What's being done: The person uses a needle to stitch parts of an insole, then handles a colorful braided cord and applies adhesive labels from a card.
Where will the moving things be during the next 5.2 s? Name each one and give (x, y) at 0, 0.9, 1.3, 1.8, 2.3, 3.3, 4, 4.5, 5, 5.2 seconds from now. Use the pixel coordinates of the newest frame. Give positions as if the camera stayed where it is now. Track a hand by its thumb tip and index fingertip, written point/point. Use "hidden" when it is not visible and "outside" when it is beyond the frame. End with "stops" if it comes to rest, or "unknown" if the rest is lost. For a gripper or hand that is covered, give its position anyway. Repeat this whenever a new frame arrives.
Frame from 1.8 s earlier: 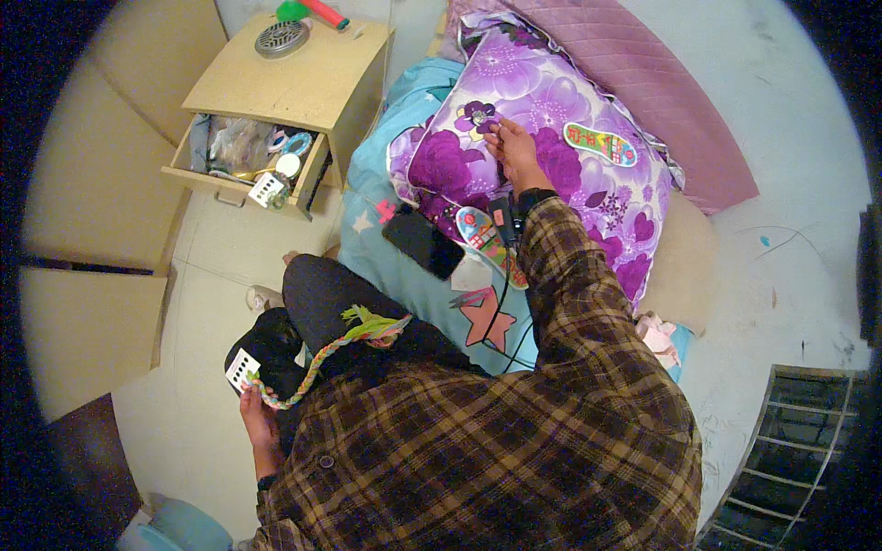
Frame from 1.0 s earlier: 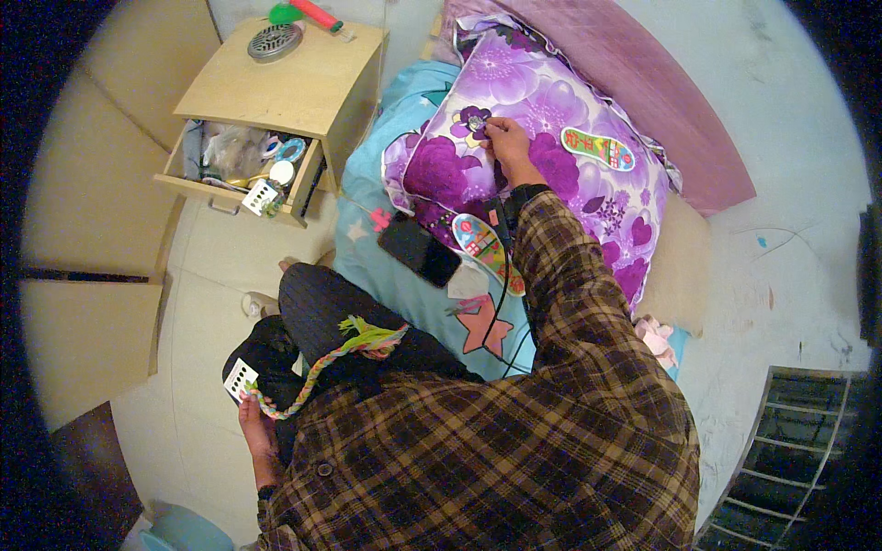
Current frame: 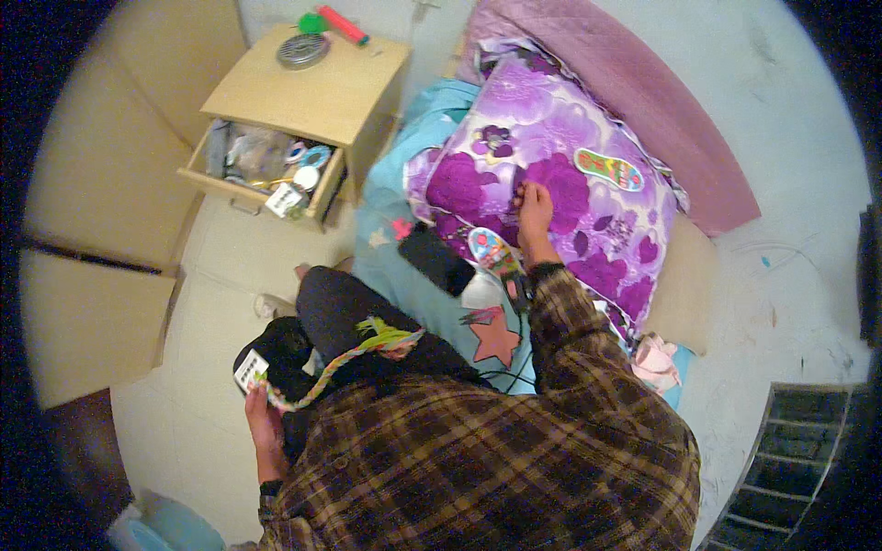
colorful braided thread cord: (332, 366) (237, 437) (224, 417) (234, 415) (234, 406) (239, 403) (243, 401) stops
white thread card with oval holes: (251, 371) (136, 422) (155, 409) (169, 402) (187, 388) (198, 385) (194, 380) stops
sewing needle: (451, 189) (175, 418) (193, 392) (200, 386) hidden hidden (224, 376) stops
left hand: (261, 384)/(264, 380) (188, 404)/(183, 393) (204, 396)/(203, 385) (207, 391)/(210, 380) (216, 390)/(215, 380) (204, 390)/(215, 381) (220, 384)/(228, 378) stops
right hand: (529, 183)/(523, 182) (184, 414)/(176, 409) (200, 391)/(193, 385) (210, 388)/(207, 381) (219, 392)/(216, 383) (226, 388)/(220, 377) (228, 378)/(226, 374) (230, 378)/(225, 375) (229, 382)/(226, 379) (229, 380)/(221, 371)

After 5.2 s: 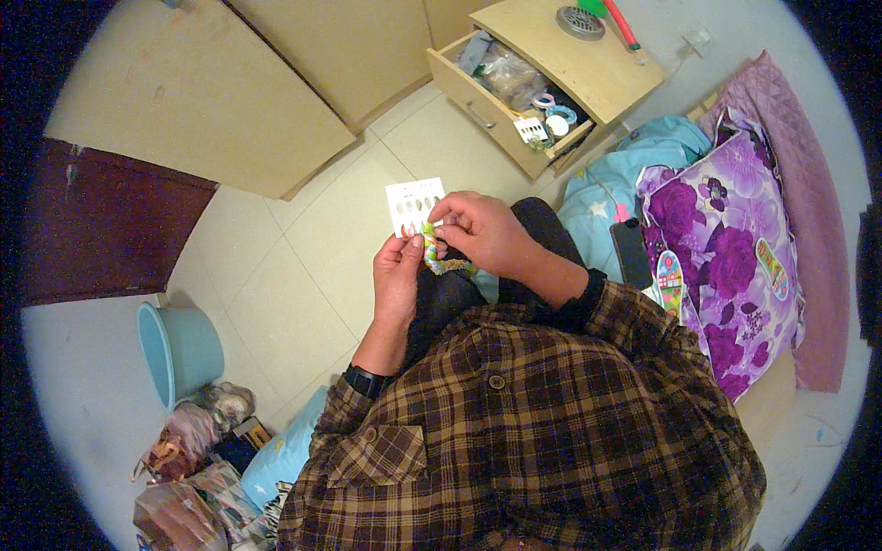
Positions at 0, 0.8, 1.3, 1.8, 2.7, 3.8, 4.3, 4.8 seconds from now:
colorful braided thread cord: (437, 264) (436, 251) (405, 227) (387, 213) (542, 227) (490, 208) (493, 200) (551, 208)
white thread card with oval holes: (415, 205) (426, 169) (389, 181) (279, 215) (460, 295) stops
left hand: (417, 236)/(428, 232) (414, 217)/(427, 214) (354, 185)/(362, 176) (265, 227)/(266, 221) (544, 238)/(548, 212) (487, 203)/(491, 203) (503, 201)/(498, 188) (567, 217)/(569, 185)
right hand: (443, 231)/(439, 220) (441, 193)/(440, 191) (436, 269)/(434, 272) (533, 204)/(529, 208) (547, 236)/(536, 220) (512, 206)/(510, 203) (539, 199)/(535, 198) (569, 210)/(562, 210)

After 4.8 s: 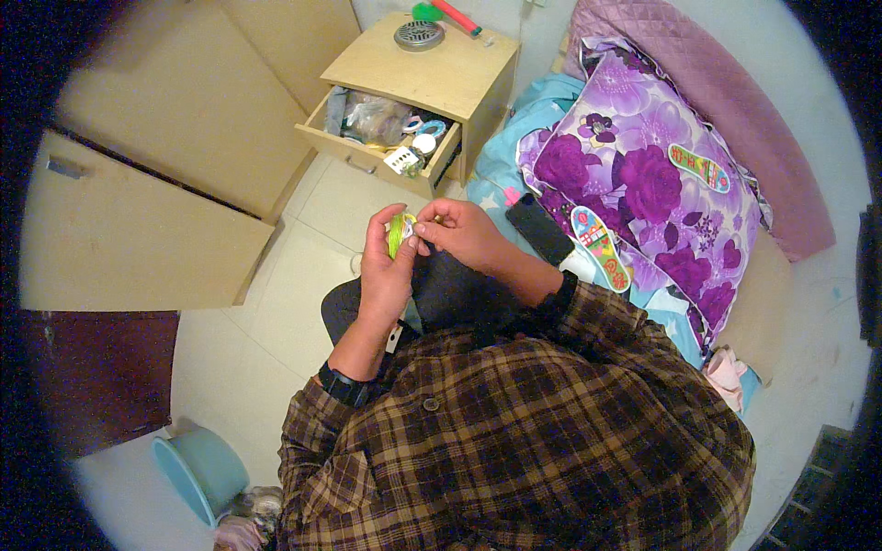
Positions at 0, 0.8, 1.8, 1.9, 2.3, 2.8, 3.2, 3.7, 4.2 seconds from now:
colorful braided thread cord: (401, 234) (532, 219) (560, 243) (558, 243) (552, 243) (547, 243) stops
left hand: (416, 236)/(406, 207) (541, 217)/(539, 222) (564, 242)/(564, 244) (561, 239)/(561, 242) (552, 235)/(549, 240) (544, 235)/(543, 239) (544, 235)/(542, 240) (542, 238)/(541, 241) (546, 243)/(546, 238)
right hand: (420, 227)/(417, 230) (552, 224)/(552, 225) (575, 252)/(572, 253) (572, 253)/(571, 253) (569, 253)/(569, 253) stops

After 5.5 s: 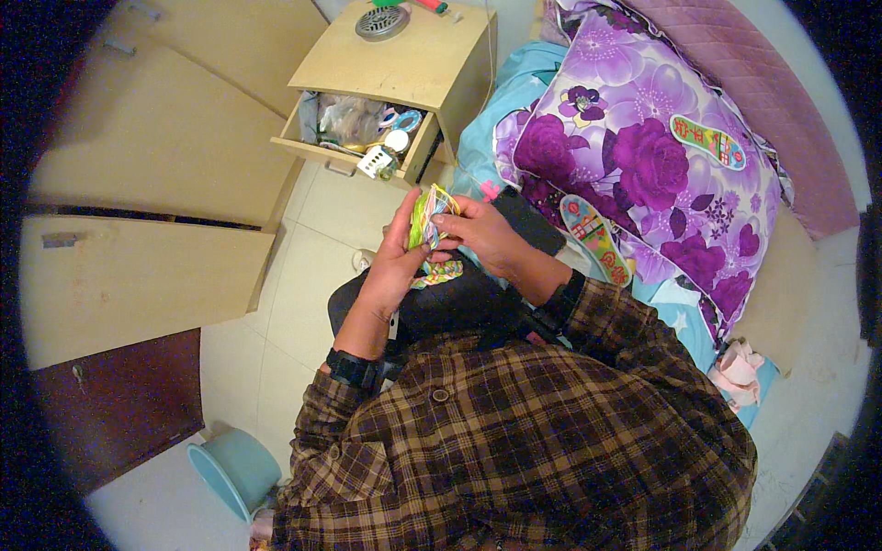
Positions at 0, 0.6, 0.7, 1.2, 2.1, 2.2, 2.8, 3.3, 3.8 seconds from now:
colorful braided thread cord: (430, 241) (420, 255) (418, 256) (411, 260) (407, 261) (406, 261) (402, 258) (407, 254) (412, 267)
left hand: (433, 246)/(420, 191) (409, 235)/(420, 229) (408, 235)/(419, 228) (398, 234)/(411, 224) (395, 240)/(404, 224) (394, 241)/(403, 224) (395, 246)/(401, 229) (397, 244)/(403, 229) (406, 242)/(402, 227)
right hand: (437, 216)/(428, 218) (438, 215)/(429, 215) (438, 216)/(430, 216) (438, 215)/(427, 215) (438, 220)/(429, 221) (439, 222)/(430, 221) (433, 230)/(426, 225) stops

